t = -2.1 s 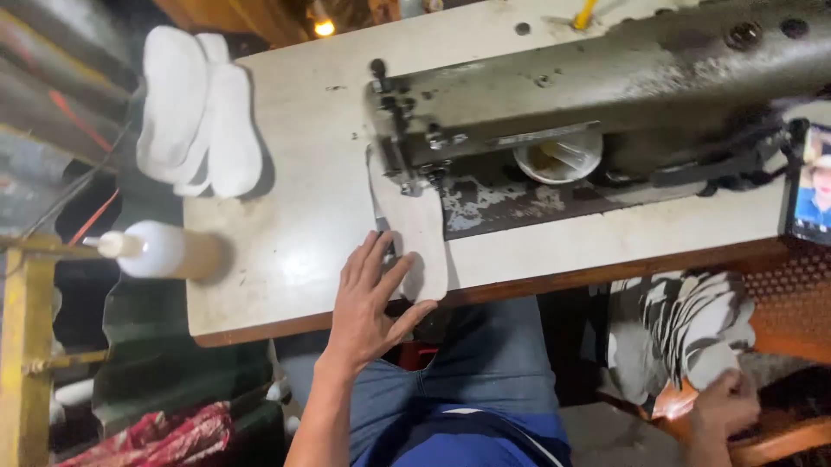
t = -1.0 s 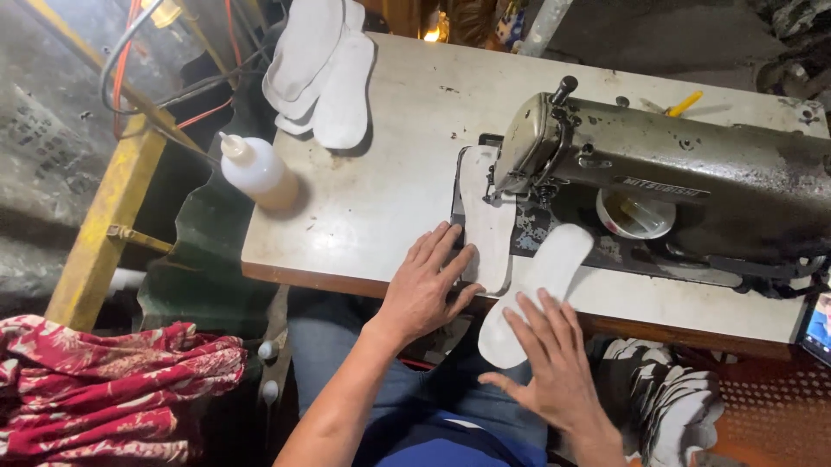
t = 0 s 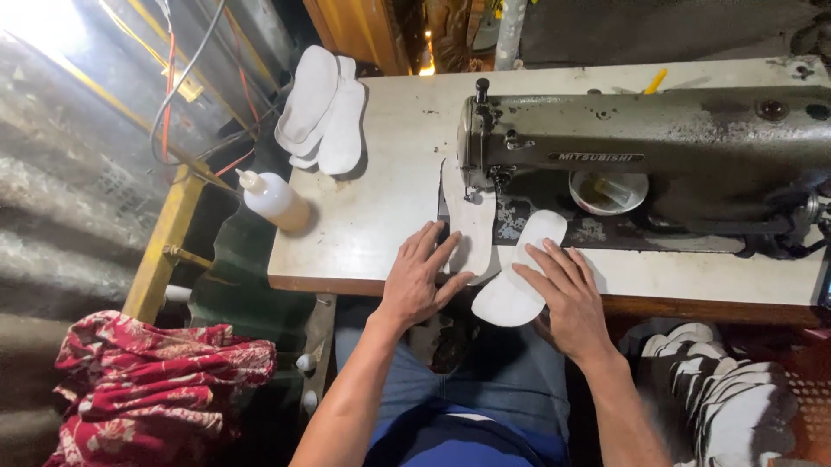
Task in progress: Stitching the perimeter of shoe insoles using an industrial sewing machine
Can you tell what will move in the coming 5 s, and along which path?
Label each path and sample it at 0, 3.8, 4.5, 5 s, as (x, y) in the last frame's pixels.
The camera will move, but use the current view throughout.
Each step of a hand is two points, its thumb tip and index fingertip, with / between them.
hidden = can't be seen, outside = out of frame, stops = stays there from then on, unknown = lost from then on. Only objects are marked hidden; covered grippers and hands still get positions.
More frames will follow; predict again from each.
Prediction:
off-white shoe insole: (470, 214) (457, 203) (460, 192) (459, 182)
white shoe insole: (522, 269) (501, 251) (504, 256) (489, 260)
left hand: (473, 276)/(460, 235) (466, 261)/(449, 226) (461, 254)/(451, 215) (454, 240)/(448, 205)
right hand: (537, 286)/(513, 266) outside (519, 294)/(518, 250) (517, 279)/(500, 258)

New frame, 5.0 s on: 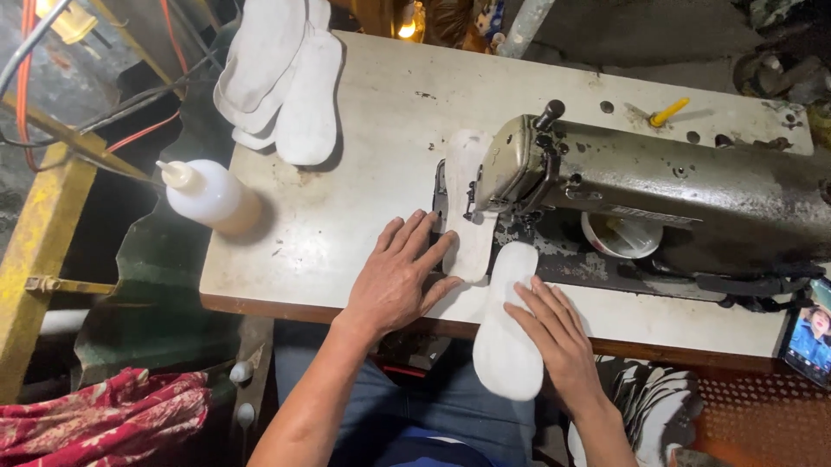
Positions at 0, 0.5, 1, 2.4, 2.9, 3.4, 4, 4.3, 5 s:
off-white shoe insole: (469, 208) (468, 194) (469, 183) (460, 156) (452, 147) (444, 141) (440, 131) (419, 109) (436, 121)
white shoe insole: (509, 320) (487, 356) (483, 337) (466, 294) (457, 294) (450, 290) (452, 281) (459, 269) (451, 252)
left hand: (458, 279)/(452, 233) (438, 278)/(459, 256) (459, 277)/(453, 235) (453, 231)/(458, 203) (452, 222)/(455, 196) (453, 226)/(456, 198) (452, 217)/(459, 191) (443, 187)/(427, 167) (405, 199)/(408, 166)
right hand: (525, 331)/(508, 305) (497, 351)/(479, 334) (486, 335)/(473, 311) (484, 293)/(467, 279) (483, 287)/(462, 271) (488, 286)/(460, 262) (480, 299)/(459, 267) (478, 305)/(462, 265) (468, 303)/(465, 268)

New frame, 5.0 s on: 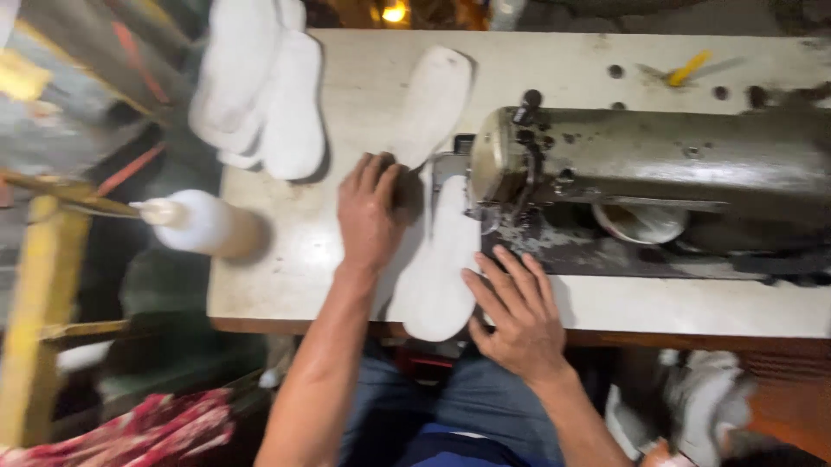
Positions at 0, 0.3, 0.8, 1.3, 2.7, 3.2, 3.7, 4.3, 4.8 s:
off-white shoe insole: (427, 112) (370, 102) (246, 79) stops
white shoe insole: (441, 259) (449, 254) (462, 246) (457, 241) (467, 231) (468, 220) (463, 202) (454, 186) (452, 177)
left hand: (401, 199)/(398, 165) (323, 140)/(333, 132) (326, 186)/(307, 136) (448, 269)/(451, 236) (455, 271)/(456, 238) (458, 271)/(456, 237) (452, 254)/(454, 223) (455, 251)/(455, 214) (457, 247)/(459, 213)
right hand: (470, 307)/(463, 272) (479, 303)/(466, 274) (471, 312)/(468, 273) (460, 317)/(470, 274) (462, 315)/(476, 265) (466, 313)/(475, 266) (466, 303)/(479, 260) (462, 289)/(477, 252) (461, 290)/(475, 250)

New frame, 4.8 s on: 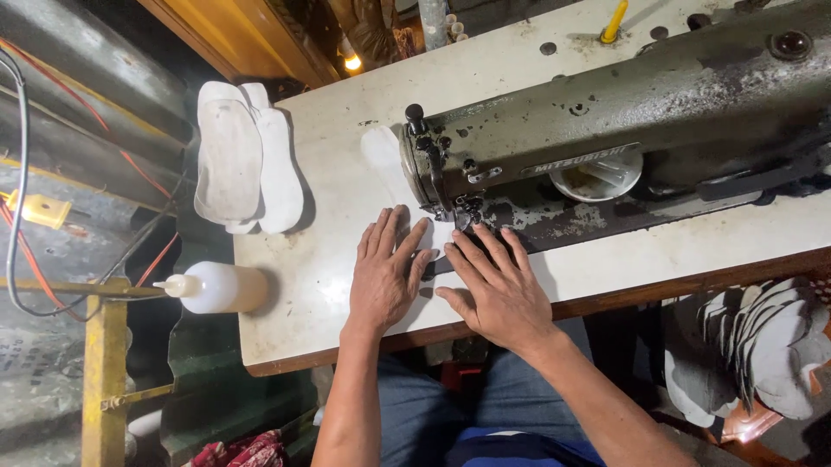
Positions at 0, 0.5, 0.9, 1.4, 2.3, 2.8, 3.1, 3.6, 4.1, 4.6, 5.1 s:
white shoe insole: (406, 192) (396, 188) (388, 195) (381, 215) (391, 266) (409, 264) (417, 273) (434, 280) (434, 273) (431, 265) (435, 255)
left hand: (431, 252)/(428, 222) (429, 251)/(427, 221) (430, 250)/(427, 221) (431, 253)/(426, 226) (431, 272)/(419, 241) (422, 327)/(406, 299) (439, 354)/(421, 327) (467, 370)/(452, 344) (445, 300)/(424, 258) (463, 328)/(433, 259) (464, 313)/(439, 255)
right hand: (437, 290)/(445, 250) (438, 290)/(446, 246) (436, 290)/(447, 244) (436, 290)/(448, 243) (436, 281)/(449, 240) (446, 273)/(454, 237) (456, 268)/(453, 242) (468, 267)/(455, 247) (469, 266)/(451, 249) (471, 262)/(450, 248) (476, 261)/(454, 249)

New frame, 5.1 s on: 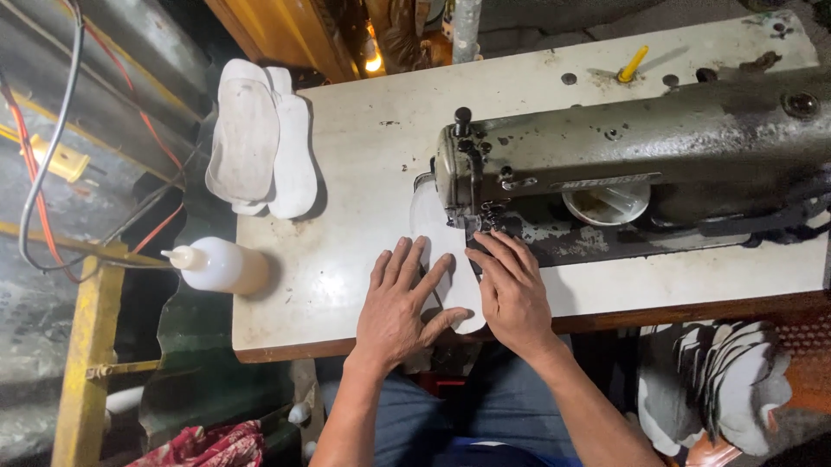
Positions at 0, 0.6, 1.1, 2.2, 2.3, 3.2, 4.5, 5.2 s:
white shoe insole: (447, 256) (456, 252) (453, 235) (451, 230) (451, 227) (452, 211) (439, 190) (422, 187)
left hand: (469, 315)/(450, 257) (471, 295)/(451, 241) (459, 272)/(448, 229) (463, 279)/(446, 233) (461, 274)/(445, 229) (439, 247)/(440, 216) (449, 248)/(444, 218) (447, 248)/(441, 217)
right hand: (487, 266)/(466, 252) (490, 269)/(473, 253) (487, 273)/(473, 255) (492, 270)/(475, 252) (492, 270)/(475, 254) (481, 269)/(477, 257) (468, 271)/(466, 250) (462, 274)/(464, 247)

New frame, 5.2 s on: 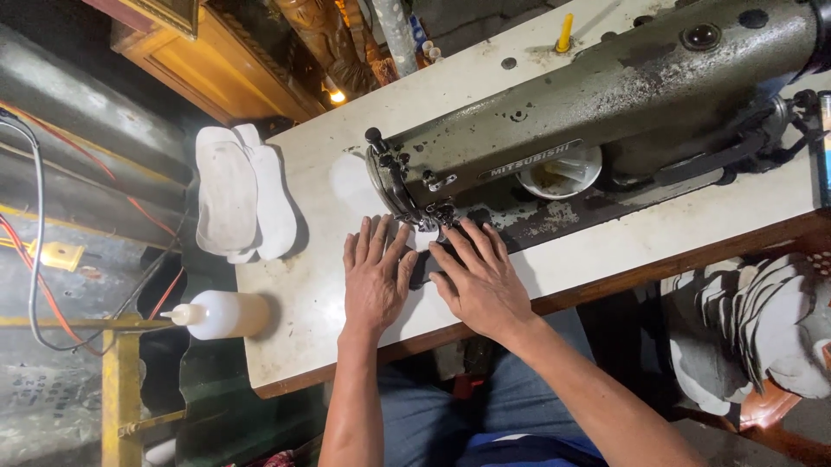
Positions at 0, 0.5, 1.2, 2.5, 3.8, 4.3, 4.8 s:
white shoe insole: (379, 202) (366, 243) (396, 286) (433, 279) (425, 250) (413, 248) (400, 243)
left hand: (416, 254)/(409, 225) (421, 269)/(412, 242) (441, 292)/(424, 262) (450, 351)/(437, 318) (439, 323)/(424, 297) (426, 316)/(410, 289) (417, 309)/(402, 283)
right hand: (431, 276)/(431, 249) (436, 274)/(435, 248) (454, 272)/(437, 250) (463, 280)/(445, 267) (775, 344)/(764, 345) (766, 340)/(770, 351) (792, 343)/(806, 353)

